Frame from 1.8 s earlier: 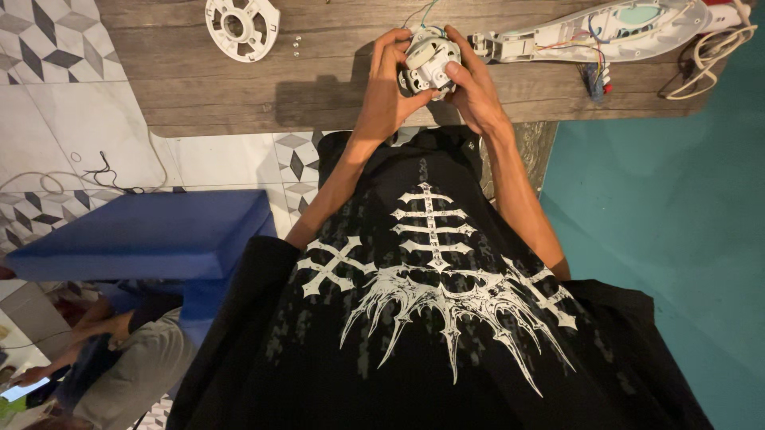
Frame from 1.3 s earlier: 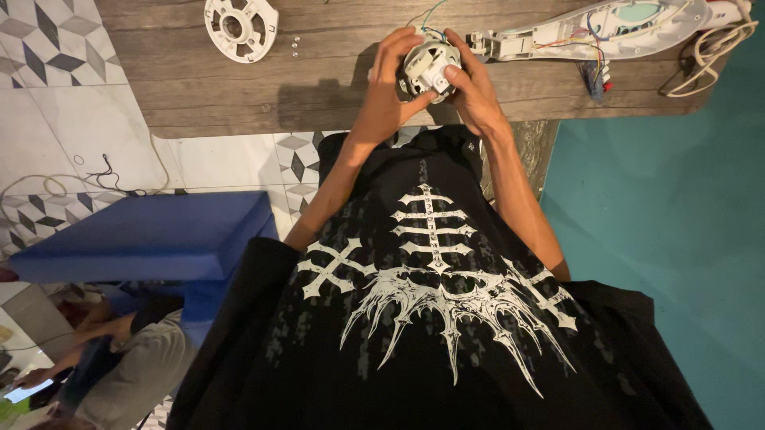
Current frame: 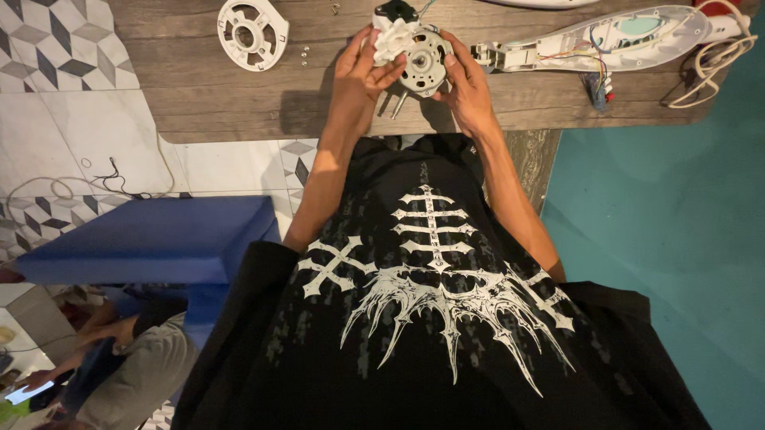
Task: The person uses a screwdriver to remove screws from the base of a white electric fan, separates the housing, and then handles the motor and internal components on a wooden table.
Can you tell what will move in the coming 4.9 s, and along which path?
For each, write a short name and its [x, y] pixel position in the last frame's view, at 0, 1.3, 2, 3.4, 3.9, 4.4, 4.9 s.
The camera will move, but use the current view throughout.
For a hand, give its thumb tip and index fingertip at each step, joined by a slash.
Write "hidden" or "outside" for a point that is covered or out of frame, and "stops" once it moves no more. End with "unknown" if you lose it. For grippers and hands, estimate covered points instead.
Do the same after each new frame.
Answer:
white plastic fan gearbox: [393, 33] [409, 54] [419, 68] [392, 37] [420, 65] [428, 67] [442, 68]
left hand: [372, 42]/[381, 28] [415, 75]/[404, 19] [429, 86]/[416, 41] [406, 53]/[386, 6] [414, 83]/[421, 22] [426, 86]/[433, 22] [424, 104]/[413, 29]
right hand: [450, 58]/[441, 34] [451, 54]/[443, 30] [451, 54]/[444, 29] [452, 55]/[444, 32] [449, 56]/[441, 33] [452, 56]/[445, 31] [464, 52]/[453, 29]

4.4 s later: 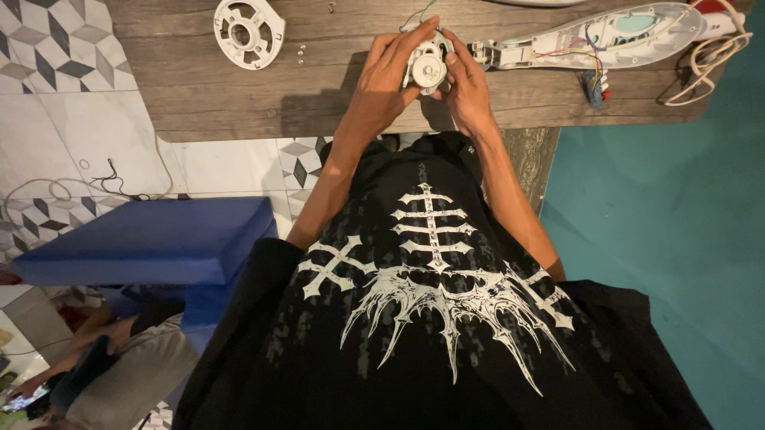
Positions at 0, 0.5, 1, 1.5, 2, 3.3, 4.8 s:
left hand: [424, 86]/[431, 22] [423, 104]/[411, 30] [437, 109]/[420, 36] [444, 115]/[428, 42] [433, 96]/[425, 54] [420, 85]/[416, 41] [409, 89]/[420, 48]

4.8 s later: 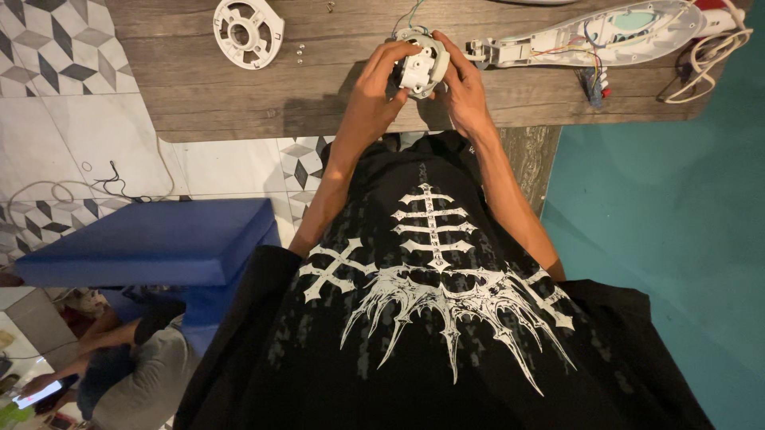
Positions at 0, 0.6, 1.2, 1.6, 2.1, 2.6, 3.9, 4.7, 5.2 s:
white plastic fan gearbox: [418, 69] [421, 68] [425, 68] [429, 72] [430, 76] [443, 80] [440, 80] [436, 71] [435, 68]
left hand: [405, 90]/[415, 50] [414, 91]/[409, 51] [423, 93]/[412, 56] [411, 94]/[401, 40] [406, 78]/[413, 56] [418, 91]/[426, 60] [407, 97]/[432, 54] [426, 102]/[425, 39] [429, 102]/[424, 37]
right hand: [441, 60]/[434, 34] [446, 60]/[437, 35] [438, 82]/[441, 36] [436, 89]/[444, 38] [435, 94]/[443, 43] [448, 96]/[452, 48] [451, 97]/[450, 43] [430, 98]/[449, 44] [446, 87]/[447, 43]

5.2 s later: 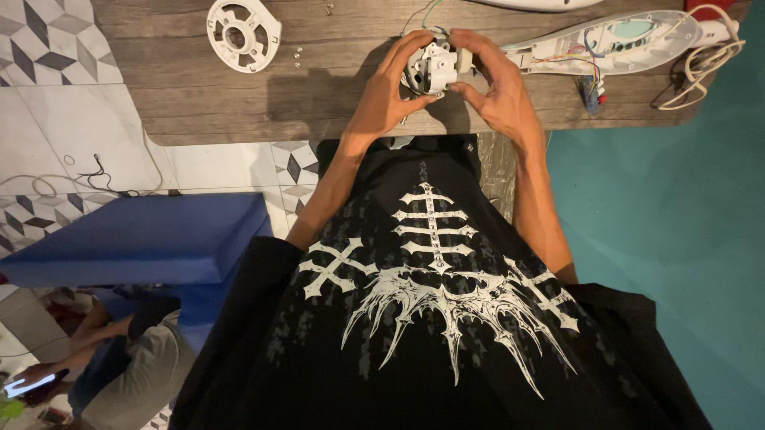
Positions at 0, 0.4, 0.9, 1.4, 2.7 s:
white plastic fan gearbox: [441, 68] [488, 33] [486, 28] [445, 64] [426, 71]
left hand: [434, 101]/[431, 36] [434, 101]/[422, 31] [435, 106]/[428, 39] [431, 102]/[422, 39] [427, 102]/[412, 38]
right hand: [452, 87]/[454, 43] [496, 53]/[508, 27] [484, 59]/[509, 34] [438, 90]/[459, 84] [436, 102]/[462, 83]

